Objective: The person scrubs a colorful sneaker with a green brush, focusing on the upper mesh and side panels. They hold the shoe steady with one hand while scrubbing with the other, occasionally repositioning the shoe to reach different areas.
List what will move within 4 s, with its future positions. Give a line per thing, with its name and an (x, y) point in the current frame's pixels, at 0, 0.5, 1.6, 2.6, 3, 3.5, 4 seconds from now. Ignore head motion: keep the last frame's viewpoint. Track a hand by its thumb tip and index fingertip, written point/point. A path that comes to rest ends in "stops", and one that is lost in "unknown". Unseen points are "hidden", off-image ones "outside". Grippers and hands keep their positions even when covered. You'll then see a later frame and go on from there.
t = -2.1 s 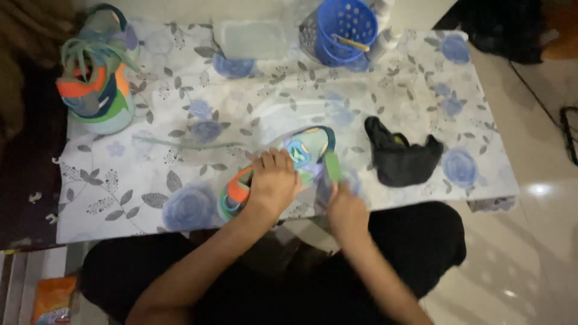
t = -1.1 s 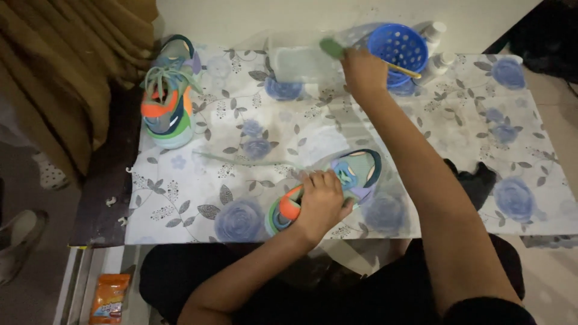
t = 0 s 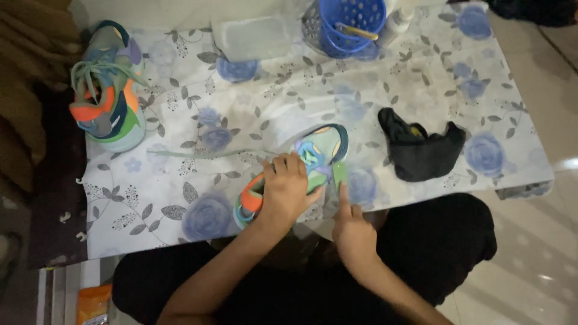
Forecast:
green scrub brush: (340, 179) (342, 175) (347, 130) (349, 129) (345, 154) (346, 140) (345, 140)
right hand: (340, 223)/(344, 186) (346, 215)/(342, 182) (349, 163)/(350, 133) (349, 163)/(351, 134) (345, 190)/(345, 160) (346, 175)/(345, 146) (347, 172)/(345, 144)

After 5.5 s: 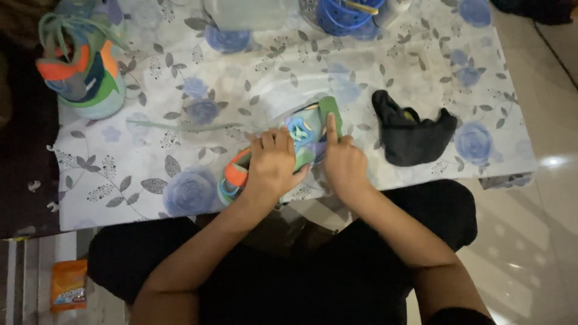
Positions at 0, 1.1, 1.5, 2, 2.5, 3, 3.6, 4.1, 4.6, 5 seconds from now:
colorful sneaker: (277, 152) (277, 154) (278, 156) (278, 157) (272, 135) (256, 120) (260, 116) (256, 114) stops
green scrub brush: (330, 113) (316, 107) (322, 105) (330, 110) (358, 151) (319, 170) (301, 136) (297, 140) (302, 138) (311, 172)
left hand: (307, 166)/(282, 134) (305, 167)/(281, 133) (307, 166)/(281, 133) (291, 177)/(280, 137) (286, 144)/(292, 144) (305, 170)/(301, 146) (296, 171)/(292, 140) (294, 171)/(289, 135) stops
right hand: (337, 150)/(331, 117) (325, 142)/(322, 125) (336, 129)/(329, 111) (344, 126)/(336, 111) (377, 163)/(367, 157) (331, 197)/(324, 171) (307, 164)/(302, 138) (309, 173)/(301, 143) (309, 170)/(304, 137) (319, 207)/(314, 180)

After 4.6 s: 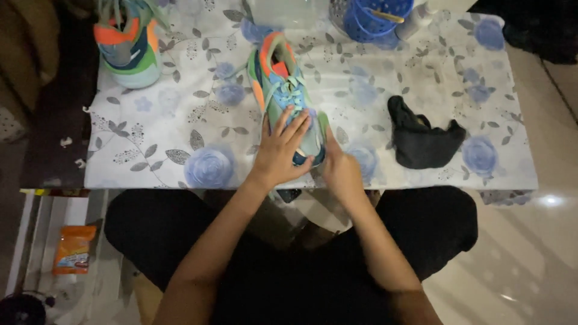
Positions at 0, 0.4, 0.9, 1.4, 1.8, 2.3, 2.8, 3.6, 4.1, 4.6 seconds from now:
green scrub brush: (324, 125) (329, 159) (324, 172) (322, 180) (313, 157) (306, 162) (307, 166) (301, 156) (306, 152) (307, 155)
left hand: (312, 157)/(311, 119) (312, 157)/(311, 119) (313, 164)/(312, 119) (310, 175)/(306, 113) (307, 171)/(295, 111) (299, 177)/(278, 100) (300, 176)/(281, 103) (300, 176)/(283, 104) stops
right hand: (327, 156)/(326, 125) (332, 193)/(330, 167) (328, 206)/(328, 177) (332, 212)/(324, 184) (323, 186)/(314, 162) (314, 189)/(306, 167) (320, 198)/(308, 172) (311, 181)/(306, 165) (311, 172)/(313, 161) (313, 174)/(313, 163)

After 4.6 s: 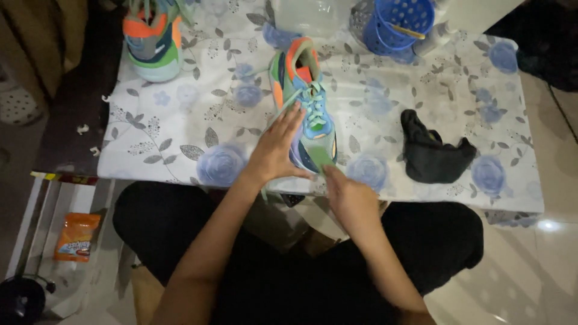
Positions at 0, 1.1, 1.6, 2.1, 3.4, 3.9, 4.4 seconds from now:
green scrub brush: (322, 161) (315, 150) (307, 173) (327, 180) (338, 128) (338, 139) (338, 152)
left hand: (312, 183)/(304, 111) (311, 178)/(310, 114) (310, 172)/(310, 114) (311, 182)/(312, 114) (316, 181)/(321, 123) stops
right hand: (327, 181)/(327, 170) (314, 171)/(316, 161) (314, 193)/(313, 186) (330, 200)/(333, 196) (338, 144)/(339, 135) (341, 153)/(341, 150) (342, 169)/(343, 163)

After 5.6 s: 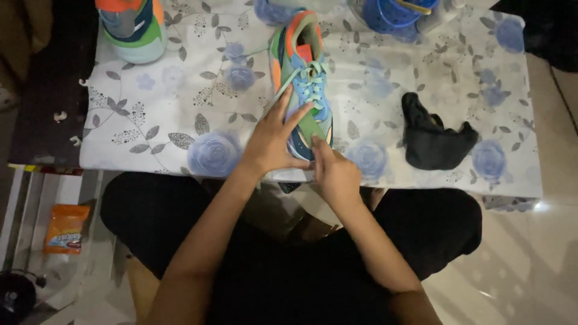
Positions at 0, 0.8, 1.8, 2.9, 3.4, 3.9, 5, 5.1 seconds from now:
green scrub brush: (312, 132) (312, 164) outside (335, 110) (317, 150) (325, 161) (308, 130) (311, 143)
left hand: (308, 167)/(313, 102) (307, 165)/(305, 94) (308, 138)/(303, 91) (314, 167)/(300, 93) (312, 169)/(300, 92) (310, 169)/(301, 93) (314, 167)/(300, 91) (313, 172)/(301, 91)
right hand: (314, 152)/(312, 140) (323, 191)/(324, 183) outside (348, 135)/(349, 125) (332, 178)/(327, 165) (337, 189)/(335, 179) (304, 152)/(312, 136) (317, 167)/(318, 160)

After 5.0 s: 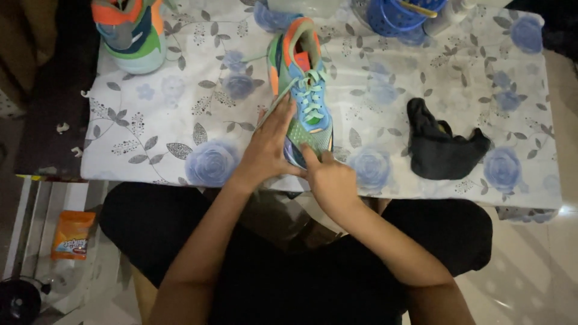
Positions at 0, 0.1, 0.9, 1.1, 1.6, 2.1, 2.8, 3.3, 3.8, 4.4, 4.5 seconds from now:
green scrub brush: (303, 142) (305, 155) (303, 150) (319, 168) (325, 166) (304, 161) (325, 175) (338, 131) (339, 120) (334, 162) (329, 183)
right hand: (299, 164)/(306, 148) (312, 180)/(313, 173) (312, 173)/(313, 165) (328, 191)/(332, 182) (335, 188)/(336, 179) (318, 188)/(308, 171) (335, 202)/(331, 189) (344, 157)/(344, 146) (342, 147)/(341, 132) (342, 200)/(341, 171) (329, 224)/(336, 191)

